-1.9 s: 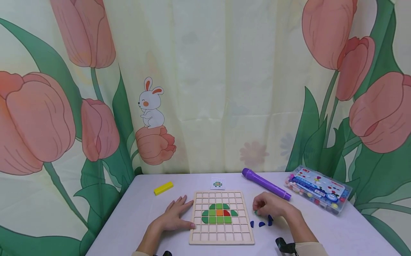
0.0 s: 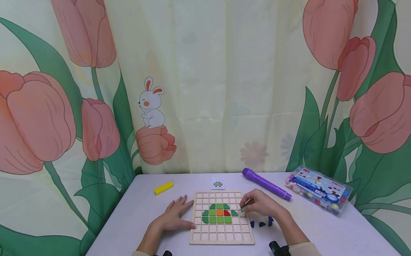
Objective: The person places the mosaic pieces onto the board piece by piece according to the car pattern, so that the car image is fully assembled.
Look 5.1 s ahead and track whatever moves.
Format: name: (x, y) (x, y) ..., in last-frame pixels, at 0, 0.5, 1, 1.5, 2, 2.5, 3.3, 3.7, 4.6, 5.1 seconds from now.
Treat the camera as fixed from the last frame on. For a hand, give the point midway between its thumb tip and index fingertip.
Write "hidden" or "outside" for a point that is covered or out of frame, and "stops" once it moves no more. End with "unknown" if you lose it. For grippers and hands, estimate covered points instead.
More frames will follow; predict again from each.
green quarter-circle mosaic piece: (243, 208) (240, 211) (236, 214) (234, 218) stops
blue semicircle mosaic piece: (252, 224) (252, 224) (252, 224) (252, 224) (252, 224) (252, 224) (252, 224) (252, 224) (251, 222) (248, 210)
right hand: (244, 210) (241, 213) (237, 218) (235, 220) (235, 221) (235, 221) (249, 213) (255, 222) (255, 223) (249, 215)

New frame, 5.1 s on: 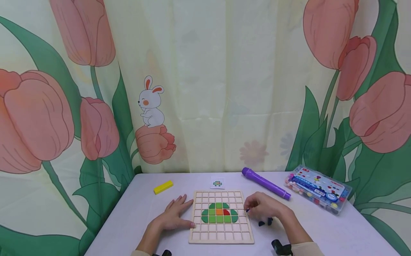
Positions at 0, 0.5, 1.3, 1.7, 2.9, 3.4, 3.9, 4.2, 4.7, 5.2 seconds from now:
blue semicircle mosaic piece: (248, 210) (239, 207) (216, 214) (214, 222) (211, 228) stops
right hand: (249, 214) (240, 209) (220, 216) (217, 223) (215, 231) (215, 231) (221, 215) (234, 205) (254, 212) (262, 222)

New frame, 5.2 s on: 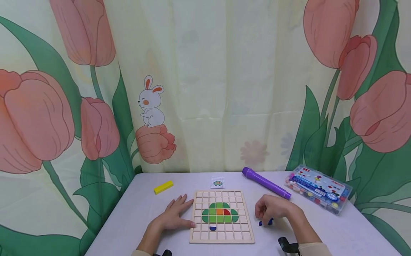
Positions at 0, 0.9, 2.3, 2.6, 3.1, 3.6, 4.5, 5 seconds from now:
blue semicircle mosaic piece: (261, 223) (260, 223) (245, 203) (238, 203) (223, 202) (214, 207) (211, 219) (212, 225)
right hand: (263, 222) (264, 225) (247, 206) (240, 206) (226, 205) (217, 210) (215, 222) (214, 227)

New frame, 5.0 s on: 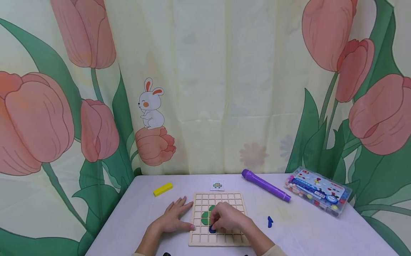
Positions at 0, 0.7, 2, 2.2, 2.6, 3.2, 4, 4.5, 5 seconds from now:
blue semicircle mosaic piece: (270, 225) (270, 225) (270, 225) (270, 225) (270, 225) (270, 225) (269, 222) (265, 222) (263, 220)
right hand: (214, 230) (214, 230) (233, 206) (240, 205) (248, 206) (261, 213) (272, 224) (269, 223) (265, 222)

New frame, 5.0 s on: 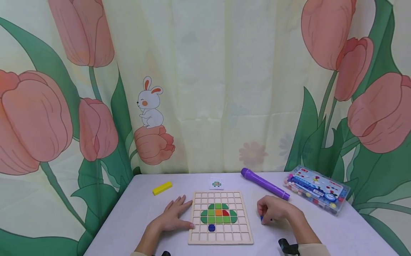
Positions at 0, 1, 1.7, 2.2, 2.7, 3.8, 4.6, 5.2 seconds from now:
blue semicircle mosaic piece: (262, 218) (247, 215) (234, 216) (229, 225) (229, 230) stops
right hand: (264, 221) (247, 213) (235, 214) (229, 223) (230, 228) (230, 231) (243, 212) (259, 209)

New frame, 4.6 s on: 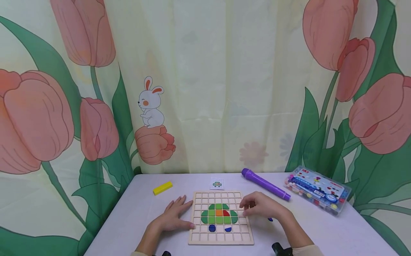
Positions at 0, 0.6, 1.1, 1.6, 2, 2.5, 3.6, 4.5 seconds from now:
blue semicircle mosaic piece: (270, 219) (270, 219) (270, 219) (270, 218) (269, 217) (268, 215) (259, 207) (237, 201)
right hand: (244, 212) (260, 210) (268, 215) (272, 220) (271, 220) (271, 220) (262, 209) (240, 202)

